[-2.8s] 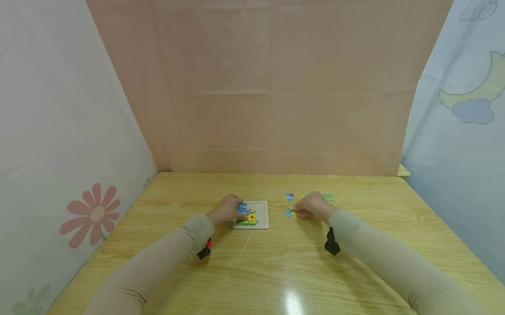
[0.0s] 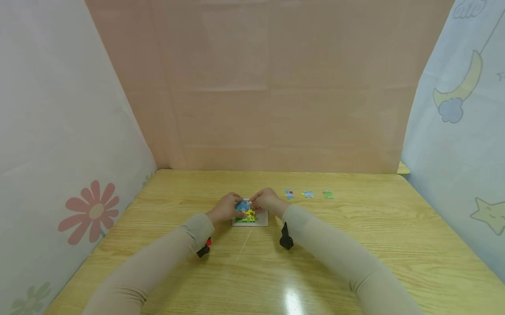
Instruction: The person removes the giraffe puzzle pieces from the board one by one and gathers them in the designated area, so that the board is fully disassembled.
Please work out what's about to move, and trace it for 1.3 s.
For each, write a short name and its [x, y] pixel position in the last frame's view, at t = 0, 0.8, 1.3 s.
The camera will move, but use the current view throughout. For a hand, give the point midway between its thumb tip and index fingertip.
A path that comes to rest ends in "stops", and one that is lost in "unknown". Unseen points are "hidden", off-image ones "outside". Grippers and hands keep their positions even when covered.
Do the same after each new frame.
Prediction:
blue and yellow giraffe puzzle piece: [249, 214] [260, 201] [276, 198]
right hand: [253, 206] [266, 196] [280, 192]

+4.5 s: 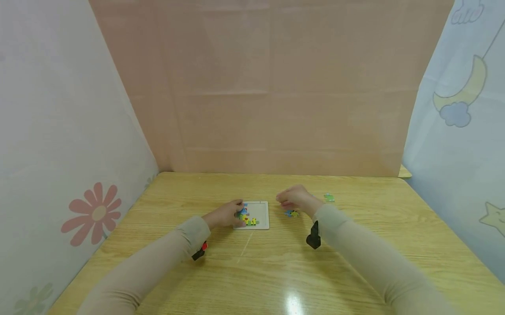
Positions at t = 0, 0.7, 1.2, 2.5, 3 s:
right hand: [281, 199] [263, 205] [258, 217] [256, 223] [257, 224]

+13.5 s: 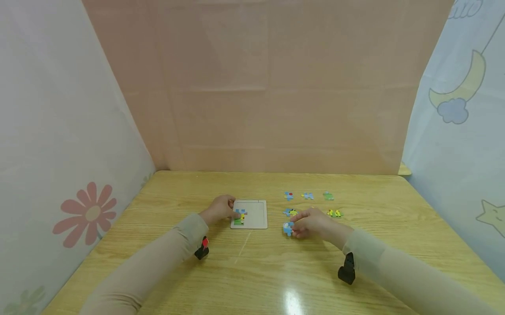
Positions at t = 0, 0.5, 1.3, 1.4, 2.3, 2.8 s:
right hand: [296, 227] [302, 233] [303, 231] [302, 228] [274, 208] [258, 207]

